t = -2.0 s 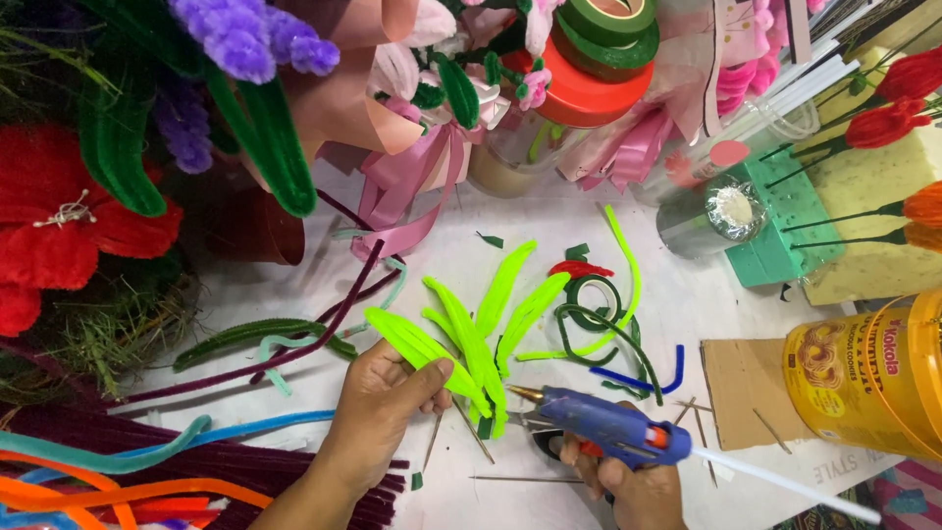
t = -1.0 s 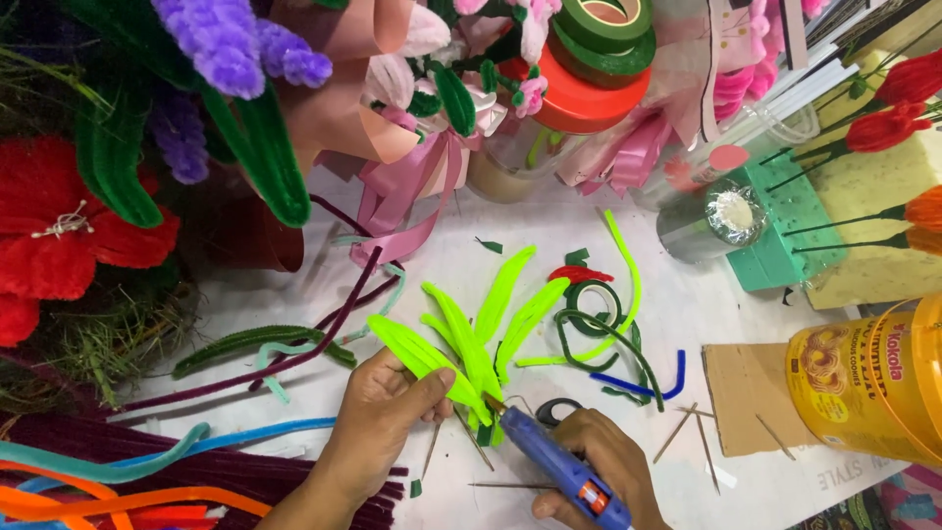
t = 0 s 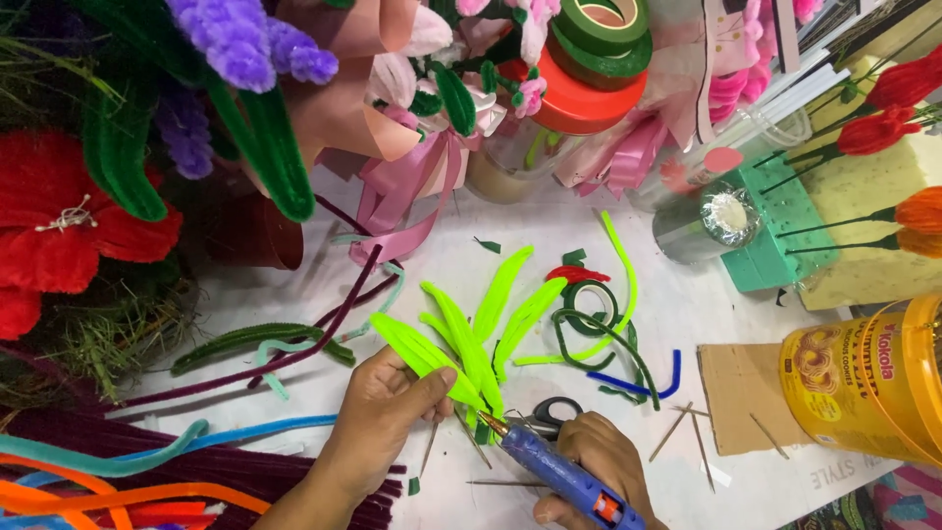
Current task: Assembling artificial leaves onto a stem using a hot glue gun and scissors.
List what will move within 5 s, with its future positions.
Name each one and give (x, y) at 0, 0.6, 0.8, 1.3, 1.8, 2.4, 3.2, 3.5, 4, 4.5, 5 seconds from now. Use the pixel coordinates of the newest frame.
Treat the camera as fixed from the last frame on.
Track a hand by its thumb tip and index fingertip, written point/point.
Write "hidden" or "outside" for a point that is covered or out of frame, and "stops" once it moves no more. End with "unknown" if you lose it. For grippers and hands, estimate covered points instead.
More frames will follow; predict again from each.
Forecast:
right hand: (541, 512)/(556, 463) (536, 504)/(555, 459) (542, 506)/(562, 463) (536, 502)/(559, 456) (529, 499)/(558, 459) (529, 496)/(558, 454) (530, 494)/(561, 453) (525, 485)/(559, 452) (539, 502)/(557, 459) stops

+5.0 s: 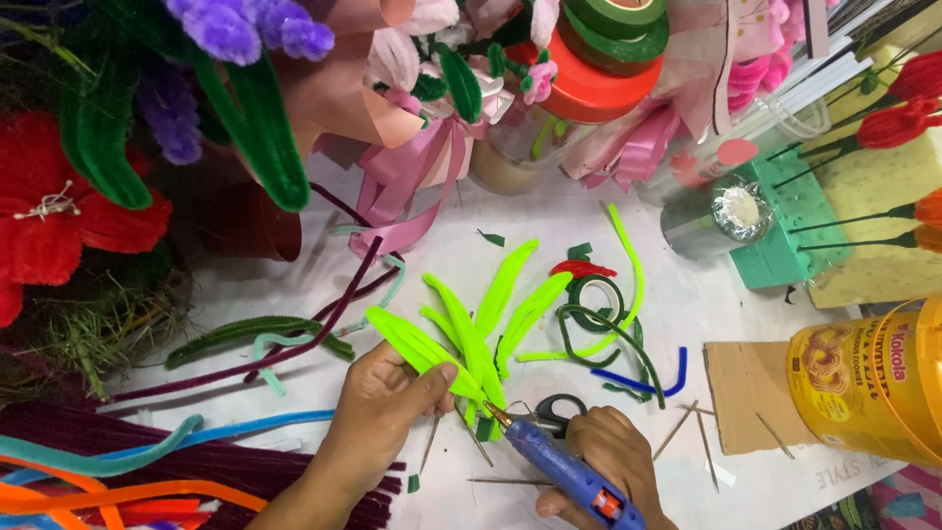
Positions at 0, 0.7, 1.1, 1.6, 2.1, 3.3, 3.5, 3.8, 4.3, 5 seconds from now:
left hand: (452, 371)/(452, 365) (457, 377)/(455, 370) (453, 373)/(452, 362) (450, 371)/(449, 362) (449, 368)/(449, 362) (468, 390)/(466, 385) (467, 390)/(465, 389) (464, 387)/(460, 384) (457, 381)/(457, 372) (450, 376)/(450, 367)

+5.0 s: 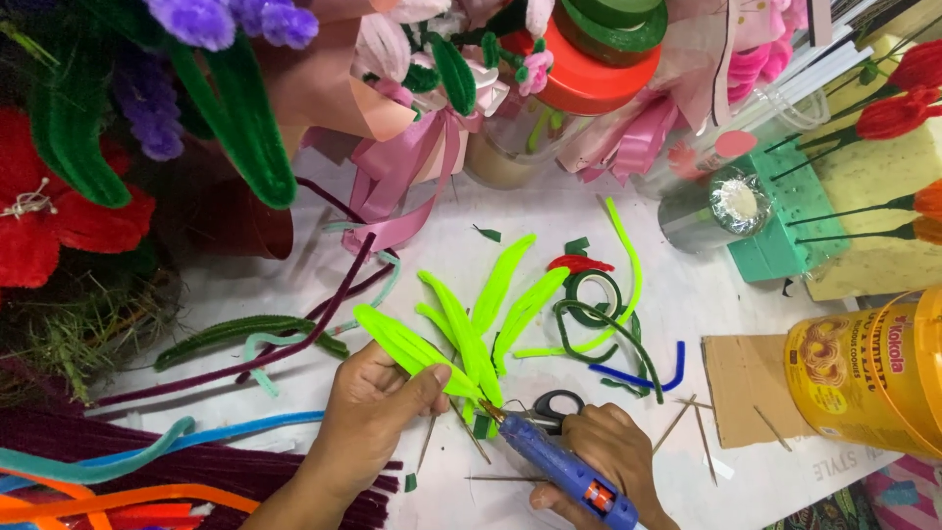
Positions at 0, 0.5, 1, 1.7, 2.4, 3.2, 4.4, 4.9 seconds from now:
blue hot glue gun: (562, 467) (770, 361) (759, 354) stops
lime green pipe-cleaner leaf: (414, 352) (399, 346) (396, 343) (387, 342) (392, 341) (410, 348) (408, 349) (418, 356)
thin wooden stick: (427, 440) (427, 440) (427, 440) (441, 406) (586, 453) (549, 428) (509, 411) (510, 412)
left hand: (445, 373)/(445, 364) (426, 359)/(419, 353) (424, 356)/(419, 351) (422, 358)/(415, 348) (421, 355)/(419, 348) (435, 361)/(438, 340) (430, 360)/(434, 337) (449, 376)/(456, 352)
right hand: (526, 495)/(562, 460) (762, 367)/(734, 372) (758, 376)/(754, 390) (434, 464)/(423, 435) (654, 449)/(663, 441) (597, 456)/(582, 446) (538, 434)/(528, 425) (533, 431)/(526, 420)

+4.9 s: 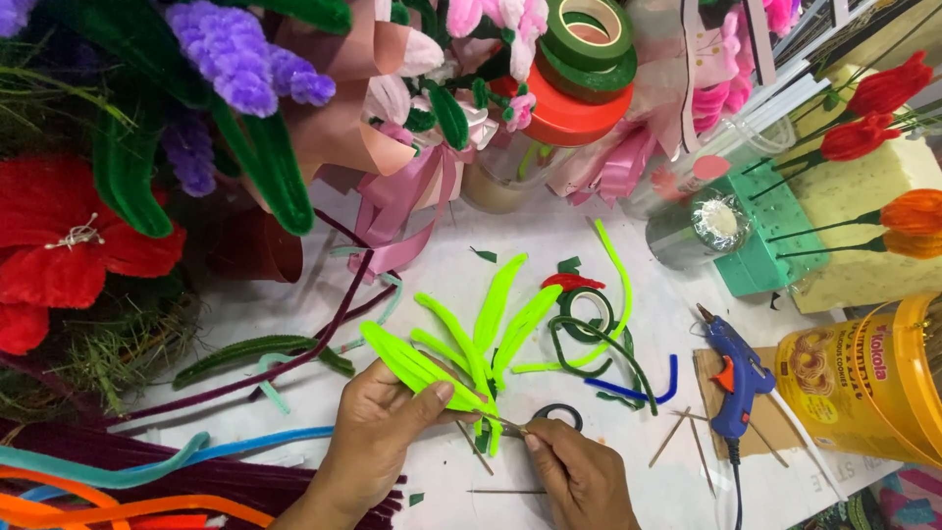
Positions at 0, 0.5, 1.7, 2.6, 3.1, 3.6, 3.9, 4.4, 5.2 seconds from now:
lime green pipe-cleaner leaf: (419, 371) (428, 377) (430, 372) (431, 357) (500, 361) (515, 361) (520, 356) (516, 354) (520, 347)
thin wooden stick: (508, 424) (514, 433) (494, 432) (488, 434) (465, 507) (462, 501) (461, 499) (453, 493) (440, 496)
left hand: (449, 389)/(455, 367) (454, 393)/(460, 374) (483, 427)/(463, 379) (491, 433)/(502, 412) (490, 443)/(500, 448) (494, 449)/(487, 464) (497, 451)/(509, 434) (489, 439)/(487, 453) (490, 433)/(497, 437)
right hand: (531, 443)/(524, 433) (515, 445)/(513, 416) (492, 433)/(484, 432) (496, 431)/(485, 415) (518, 400)/(488, 357) (478, 427)/(484, 411) (489, 405)/(493, 401) (530, 417)/(487, 388) (492, 410)/(506, 384)

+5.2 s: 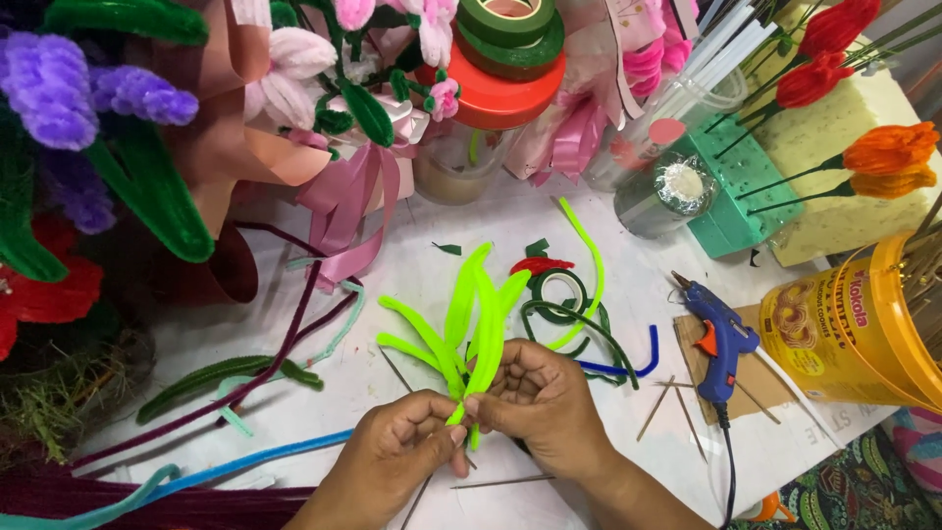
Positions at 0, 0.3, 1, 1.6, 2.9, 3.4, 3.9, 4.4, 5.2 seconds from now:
lime green pipe-cleaner leaf: (487, 339) (497, 329) (428, 292) (425, 284) (430, 287) (410, 281) (429, 289) (471, 309) (444, 289)
thin wooden stick: (418, 498) (430, 440) (415, 394) (408, 384) (408, 393) (401, 385) (411, 388) (433, 408) (424, 376)
small green floral tape roll: (558, 296) (558, 296) (558, 296) (558, 296) (573, 285) (489, 367) (501, 381) (498, 412) (511, 401)
left hand: (465, 428)/(474, 431) (461, 425)/(461, 441) (423, 389)/(439, 385) (435, 401)/(437, 407) (445, 425)/(442, 417) (450, 421)/(439, 397) (437, 403)/(441, 412) (460, 419)/(475, 421) (429, 392)/(459, 382)
right hand: (463, 406)/(475, 378) (473, 393)/(472, 342) (603, 295)/(588, 293) (600, 300)/(596, 286) (599, 287)/(608, 263) (516, 360)/(509, 327) (521, 370)/(503, 346) (469, 442)/(461, 405) (484, 406)/(491, 408)

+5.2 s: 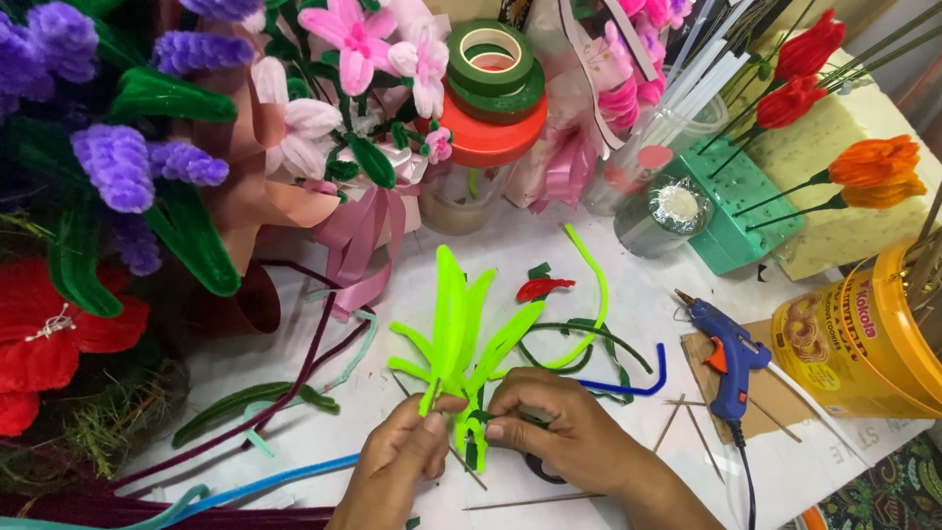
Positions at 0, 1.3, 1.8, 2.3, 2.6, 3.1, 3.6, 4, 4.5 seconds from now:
blue hot glue gun: (733, 352) (753, 385) (575, 421) (562, 419) (558, 420) (556, 427) (554, 427) (551, 430) (539, 440)
lime green pipe-cleaner leaf: (449, 317) (469, 323) stops
left hand: (437, 416)/(467, 406) (443, 417)/(464, 413) (444, 414)/(463, 414) (445, 416)/(459, 415) (446, 415)/(458, 413) (445, 415)/(458, 413) (444, 415)/(453, 416) (443, 414)/(455, 414) (442, 414)/(454, 423)
right hand: (486, 427)/(494, 429) (739, 458)/(695, 399) (571, 461)/(585, 414) (558, 450)/(566, 415) (552, 452)/(565, 417) (548, 462)/(562, 418) (546, 461)/(560, 414) (543, 464)/(557, 419) (532, 476)/(540, 428)

